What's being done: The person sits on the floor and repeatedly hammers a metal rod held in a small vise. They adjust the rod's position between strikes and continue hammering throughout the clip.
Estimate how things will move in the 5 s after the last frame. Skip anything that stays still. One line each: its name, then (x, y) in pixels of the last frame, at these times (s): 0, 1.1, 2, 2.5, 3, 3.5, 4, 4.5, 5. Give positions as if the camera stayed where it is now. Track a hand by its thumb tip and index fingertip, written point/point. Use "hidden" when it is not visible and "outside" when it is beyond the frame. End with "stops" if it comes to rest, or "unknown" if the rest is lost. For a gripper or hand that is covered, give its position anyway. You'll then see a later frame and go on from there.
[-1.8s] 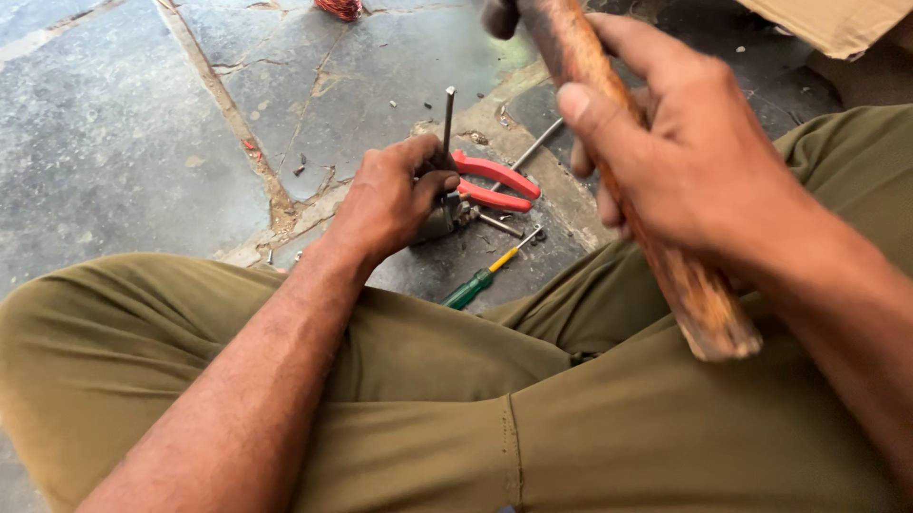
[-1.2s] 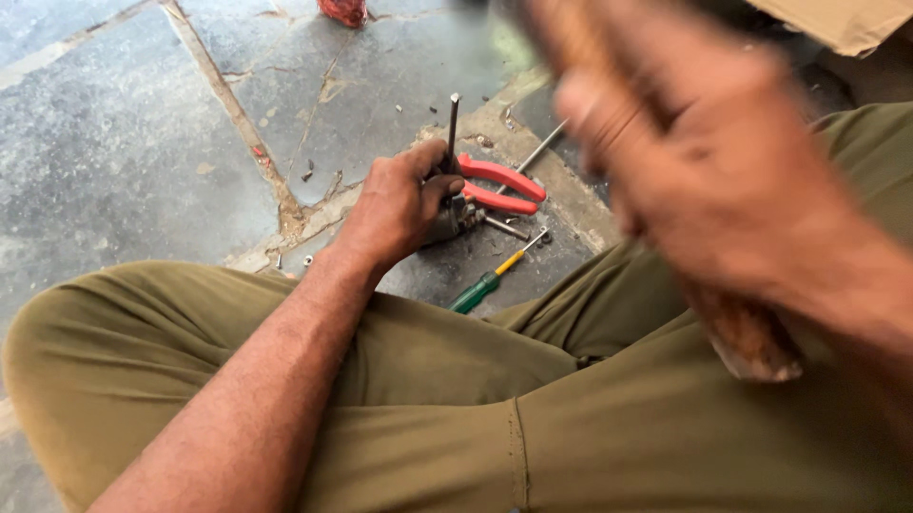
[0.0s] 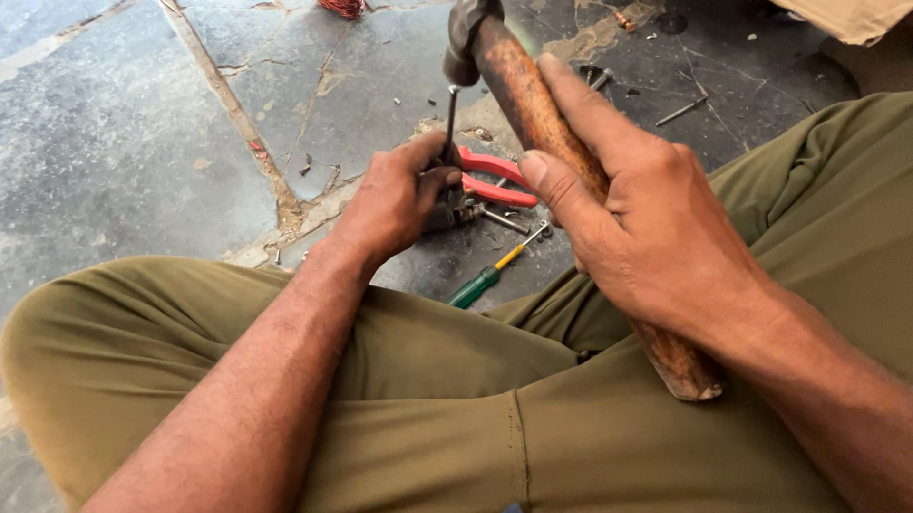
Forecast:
ball-peen hammer with wooden handle: (564, 157) (568, 235) (651, 86) (654, 75) (601, 145) (596, 143) (583, 141) (572, 143) (571, 139)
thin steel punch rod: (451, 125) (445, 126) (451, 139) (454, 137) (428, 119) (439, 134) (441, 134) (444, 133) (431, 118)
left hand: (450, 170)/(447, 157) (444, 176)/(448, 158) (449, 182)/(451, 168) (450, 185)/(447, 177) (444, 168)/(440, 161) (442, 175)/(445, 164) (439, 174)/(445, 157) (446, 178)/(443, 169) (444, 167)/(437, 158)
right hand: (531, 160)/(555, 50) (522, 218)/(529, 132) (582, 86)/(589, 32) (588, 73)/(608, 26) (555, 133)/(572, 33) (544, 126)/(556, 14) (534, 111)/(536, 46) (528, 133)/(542, 28) (539, 141)/(549, 44)

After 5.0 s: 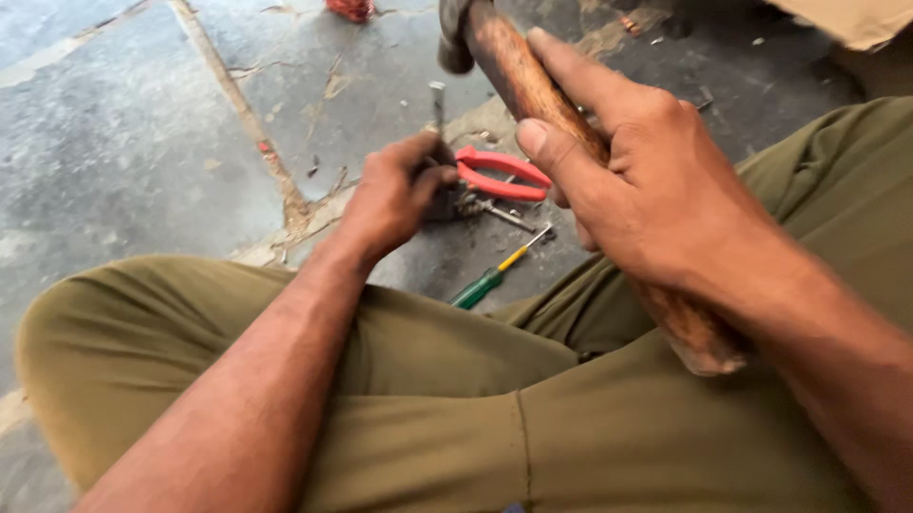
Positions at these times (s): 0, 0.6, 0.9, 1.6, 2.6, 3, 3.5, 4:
ball-peen hammer with wooden handle: (573, 143) (596, 110) (556, 152) (565, 167) (556, 173) (570, 186) (594, 151) (562, 162)
thin steel punch rod: (438, 123) (447, 132) (449, 134) (446, 132) (449, 137) (449, 148) (429, 123) (447, 138)
left hand: (450, 171)/(444, 162) (445, 172)/(450, 159) (450, 176)/(449, 164) (451, 178)/(448, 168) (452, 176)/(449, 164) (453, 192)/(456, 175) (444, 165)/(443, 158) (445, 173)/(447, 163)
right hand: (542, 144)/(553, 51) (550, 106)/(548, 51) (529, 161)/(537, 52) (531, 155)/(547, 63) (520, 169)/(518, 64) (501, 150)/(500, 65) (542, 120)/(544, 34) (511, 138)/(511, 53)

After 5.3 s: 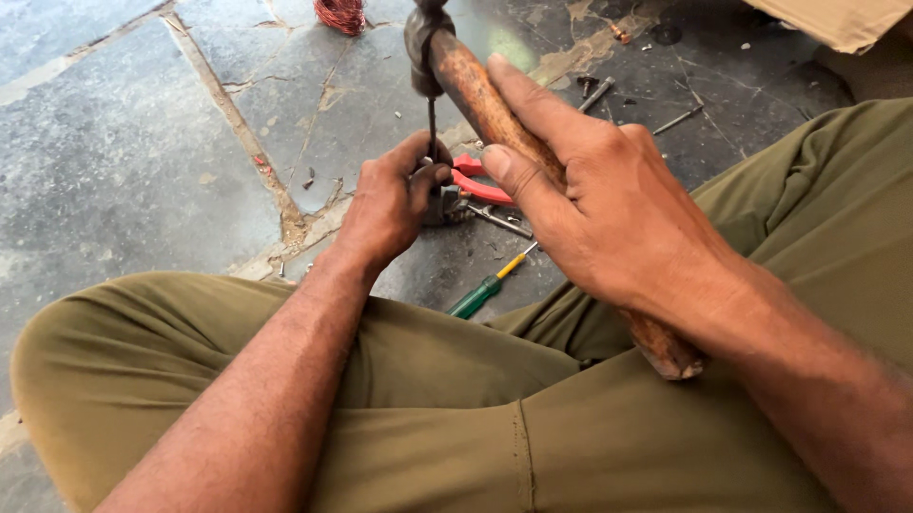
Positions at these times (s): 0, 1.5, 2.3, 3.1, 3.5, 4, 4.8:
ball-peen hammer with wooden handle: (532, 157) (573, 87) (568, 85) (529, 218) (562, 160) (540, 157) (620, 83)
thin steel punch rod: (432, 125) (425, 137) (425, 140) (435, 99) (402, 119) (438, 141) (429, 145)
left hand: (437, 168)/(440, 158) (435, 170)/(437, 164) (434, 174)/(432, 168) (416, 168)/(427, 148) (424, 159)/(423, 152) (442, 166)/(438, 156) (433, 174)/(431, 166)
right hand: (506, 162)/(514, 69) (517, 72)/outside (517, 72)/(526, 41) (490, 208)/(477, 132) (532, 148)/(527, 79) (505, 145)/(510, 47) (505, 124)/outside

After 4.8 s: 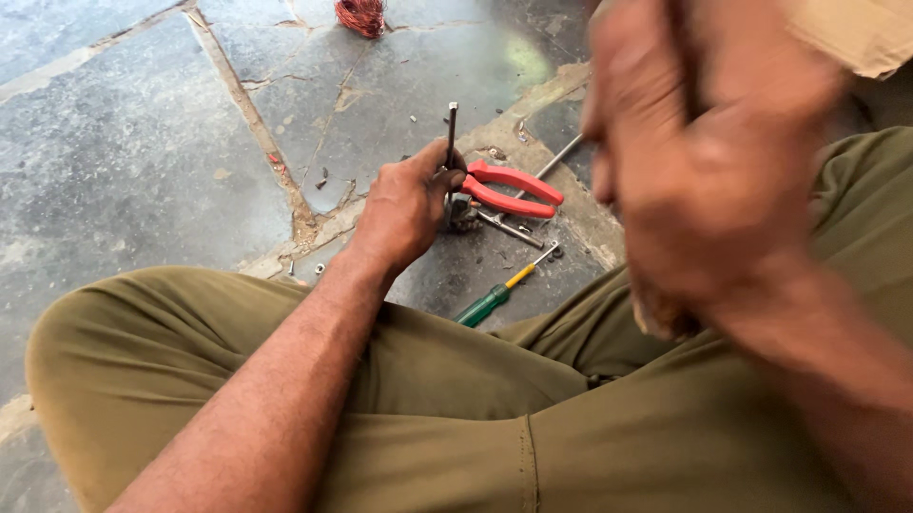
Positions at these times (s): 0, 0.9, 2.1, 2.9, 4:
ball-peen hammer with wooden handle: (663, 93) (552, 160) (583, 174) (588, 166) (578, 143)
thin steel punch rod: (451, 145) (452, 144) (451, 122) (435, 129) (445, 133)
right hand: (542, 130)/outside (533, 159)/(541, 57) (555, 168)/(572, 88) (561, 161)/(574, 80) (553, 145)/(574, 43)

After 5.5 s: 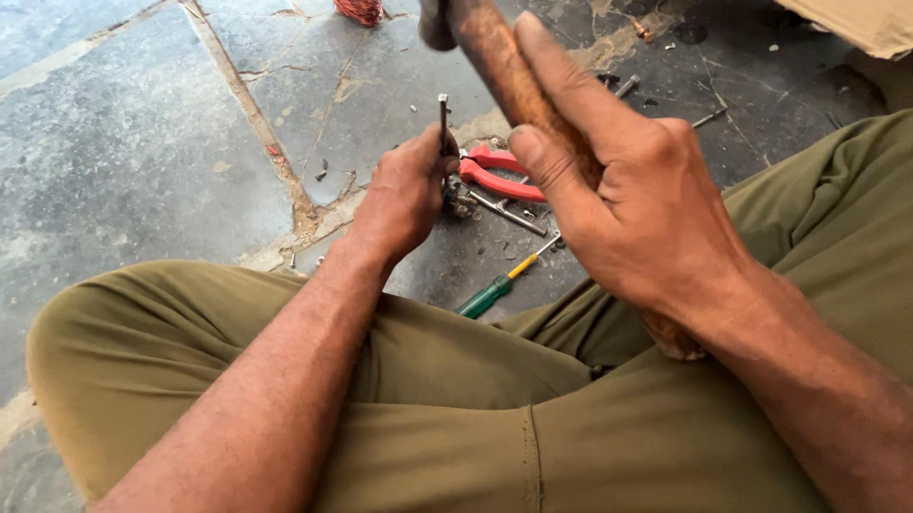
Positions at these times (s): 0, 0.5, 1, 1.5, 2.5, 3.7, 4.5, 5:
ball-peen hammer with wooden handle: (549, 128) (608, 70) (570, 143) (548, 152) (549, 158) (552, 184) (565, 185) (565, 185)
thin steel punch rod: (444, 134) (441, 136) (431, 128) (440, 134) (444, 132) (433, 258) (502, 201) (505, 214)
small cylindrical metal motor part: (451, 198) (453, 199) (452, 196) (452, 194) (453, 195) (430, 206) (434, 157) (450, 158)
left hand: (450, 160)/(445, 152) (449, 160)/(443, 154) (446, 154)/(441, 147) (449, 159)/(444, 152) (453, 157)/(443, 152) (416, 223)/(421, 182) (465, 187)/(446, 176) (459, 188)/(426, 152)
right hand: (530, 142)/(537, 25) (564, 85)/(566, 20) (539, 141)/(555, 31) (512, 140)/(515, 27) (511, 160)/(518, 54) (496, 200)/(495, 142) (476, 181)/(459, 203) (478, 185)/(480, 196)

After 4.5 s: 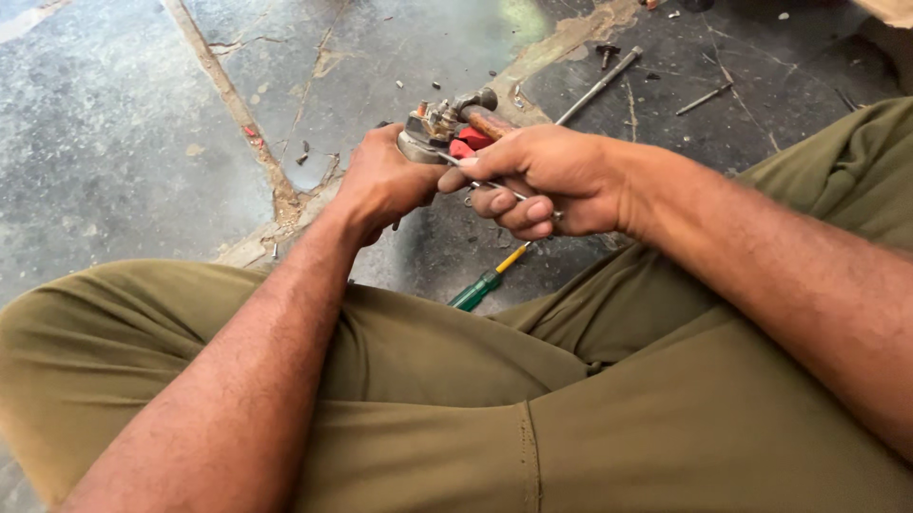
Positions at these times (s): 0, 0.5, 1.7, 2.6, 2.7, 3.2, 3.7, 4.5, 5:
ball-peen hammer with wooden handle: (549, 160) (549, 160) (549, 160) (562, 177) (565, 177) (592, 61) (662, 43) (537, 109) (540, 96)
thin steel punch rod: (496, 185) (499, 199) (479, 121) (421, 90) (422, 92) (427, 105) (433, 113) (428, 117) (424, 111)
small cylindrical metal motor part: (425, 143) (442, 144) (444, 196) (437, 203) (439, 202) (433, 206) stops
left hand: (458, 173)/(438, 161) (452, 173)/(417, 138) (460, 199)/(448, 154) (439, 125)/(433, 123) (441, 129)/(435, 127) (441, 143)/(432, 130) (442, 152)/(437, 142) (442, 152)/(432, 141) (439, 152)/(430, 148)
right hand: (468, 165)/(452, 189) (471, 170)/(474, 181) (472, 98)/(478, 101) (523, 181)/(534, 137) (524, 171)/(530, 130) (541, 9)/(561, 70) (546, 6)/outside (506, 22)/(515, 22) (501, 97)/(487, 56)

